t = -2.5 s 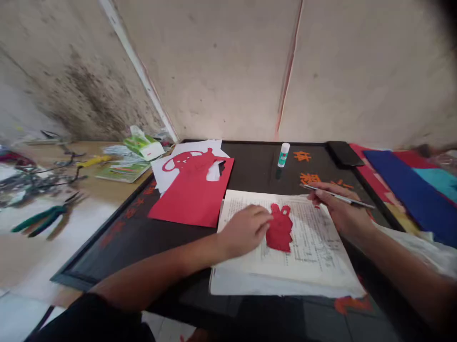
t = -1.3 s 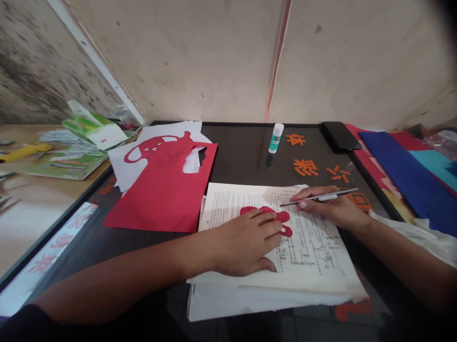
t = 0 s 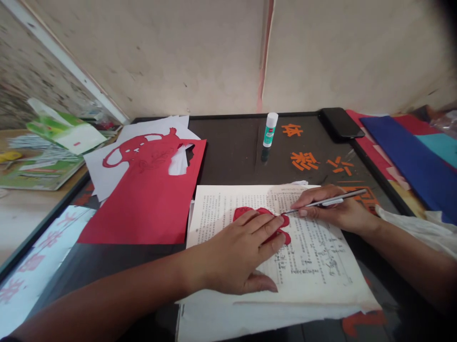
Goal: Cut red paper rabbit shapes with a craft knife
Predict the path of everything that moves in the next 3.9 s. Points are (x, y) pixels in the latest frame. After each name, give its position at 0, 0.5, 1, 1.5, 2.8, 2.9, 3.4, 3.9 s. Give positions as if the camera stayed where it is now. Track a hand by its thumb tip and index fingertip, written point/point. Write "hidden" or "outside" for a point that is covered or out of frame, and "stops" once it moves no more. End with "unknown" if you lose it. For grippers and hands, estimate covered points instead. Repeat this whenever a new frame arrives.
small red paper rabbit cutout: (263, 212) (264, 211) (264, 211) (264, 212) (268, 224) (277, 231) (290, 243) (294, 244)
silver craft knife: (326, 200) (330, 204) (330, 203) (332, 204) outside outside (342, 210) (330, 212)
left hand: (281, 297)/(287, 237) (280, 294)/(286, 238) (280, 295)/(285, 237) (282, 293)/(286, 237) (267, 215)/(265, 197) (271, 222)/(270, 196) (278, 232)/(276, 202) (284, 283)/(286, 243)

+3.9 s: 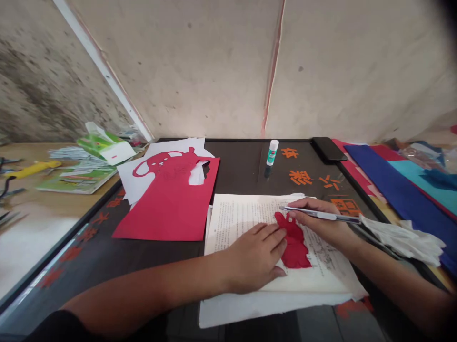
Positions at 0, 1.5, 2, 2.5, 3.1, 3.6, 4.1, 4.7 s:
silver craft knife: (321, 215) (322, 225) (323, 224) (321, 224) (321, 231) (321, 233) (321, 222) (321, 225)
right hand: (292, 210)/(290, 208) (291, 218)/(288, 220) (290, 218)/(287, 219) (291, 217)/(288, 220) (293, 220)/(290, 222) (293, 222)/(290, 223) (292, 218)/(289, 221) (290, 218)/(287, 219)

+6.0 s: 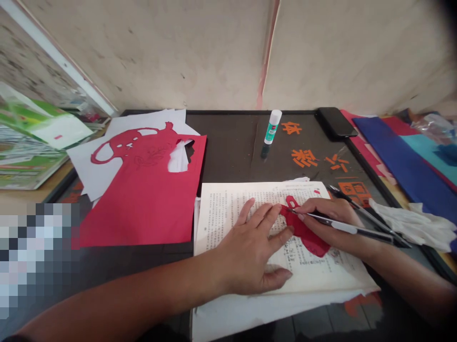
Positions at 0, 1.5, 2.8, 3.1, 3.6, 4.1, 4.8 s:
small red paper rabbit cutout: (306, 231) (297, 205) (296, 204) (303, 200) (303, 200) (303, 200) (295, 198)
silver craft knife: (341, 225) (338, 212) (340, 211) (344, 231) (346, 234) (348, 234) (344, 218)
left hand: (291, 275)/(291, 230) (292, 279)/(289, 227) (293, 285)/(294, 228) (294, 284)/(294, 226) (294, 284)/(292, 226) (292, 285)/(292, 226) (298, 286)/(299, 228)

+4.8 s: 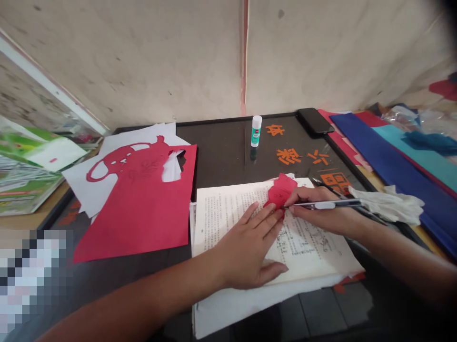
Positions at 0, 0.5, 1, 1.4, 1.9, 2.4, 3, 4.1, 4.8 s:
small red paper rabbit cutout: (281, 193) (282, 193) (273, 197) (269, 197) (270, 196) (270, 196) (270, 197) (270, 197) (279, 213)
silver craft knife: (323, 205) (328, 225) (324, 208) (327, 212) (329, 215) (331, 215) (333, 226) (338, 226) (346, 202)
left hand: (289, 271)/(287, 220) (289, 272)/(286, 222) (288, 282)/(293, 238) (289, 270)/(286, 225) (288, 267)/(286, 225) (288, 267)/(286, 225) (288, 267)/(286, 226) (288, 267)/(286, 225) (266, 207)/(293, 211)
right hand: (293, 208)/(288, 211) (294, 213)/(290, 218) (293, 208)/(290, 213) (293, 210)/(288, 211) (294, 211)/(290, 214) (296, 213)/(294, 218) (299, 217)/(294, 220) (302, 217)/(300, 224) (316, 185)/(307, 184)

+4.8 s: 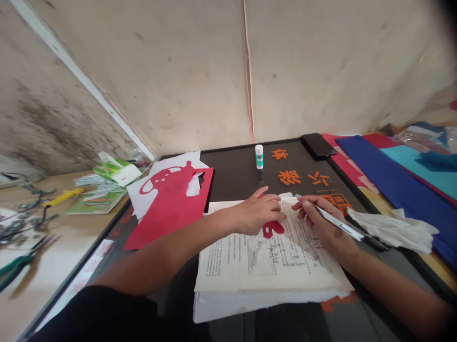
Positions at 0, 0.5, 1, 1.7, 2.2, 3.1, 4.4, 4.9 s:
small red paper rabbit cutout: (272, 226) (284, 230) (286, 240) (280, 239) (281, 240) (258, 248) (268, 245) (270, 246)
silver craft knife: (331, 219) (335, 219) (331, 222) (323, 239) (323, 240) (331, 224) (310, 238) (312, 246)
left hand: (261, 220)/(284, 225) (287, 211)/(279, 214) (293, 223)/(285, 220) (290, 218)/(285, 219) (290, 217)/(285, 219) (277, 220)/(277, 224) (272, 264)/(272, 241) (272, 263)/(274, 242)
right hand: (303, 202)/(298, 202) (301, 216)/(295, 211) (294, 217)/(293, 222) (291, 223)/(290, 219) (295, 216)/(292, 218) (298, 210)/(296, 205) (279, 235)/(275, 234) (282, 237)/(277, 241)

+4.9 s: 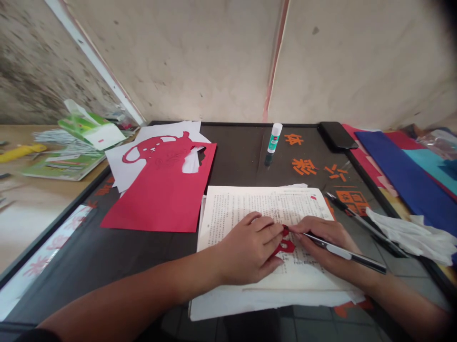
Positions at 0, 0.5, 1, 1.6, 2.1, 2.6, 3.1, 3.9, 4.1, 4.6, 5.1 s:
small red paper rabbit cutout: (282, 241) (277, 239) (264, 246) (310, 223) (311, 225) (318, 238) (313, 242) (315, 243) (319, 236) (321, 239) (275, 253)
silver craft knife: (337, 250) (341, 227) (344, 231) (367, 219) (366, 225) (355, 240) (353, 246) (343, 245) (367, 233) (367, 230) (353, 224)
left hand: (284, 261)/(286, 237) (283, 253)/(285, 231) (276, 236)/(278, 229) (331, 207)/(311, 202) (324, 203)/(310, 205) (326, 210)/(317, 208) (327, 208)/(319, 211) (317, 207)/(314, 211) (323, 205)/(315, 209) (324, 207)/(315, 212) (294, 225)/(300, 224)
right hand: (298, 234)/(291, 237) (304, 218)/(297, 210) (312, 212)/(304, 212) (324, 208)/(326, 200) (321, 209)/(327, 203) (329, 213)/(340, 223) (329, 215)/(334, 226) (322, 218)/(329, 229) (326, 211)/(341, 210) (327, 210)/(338, 207) (327, 207)/(312, 206)

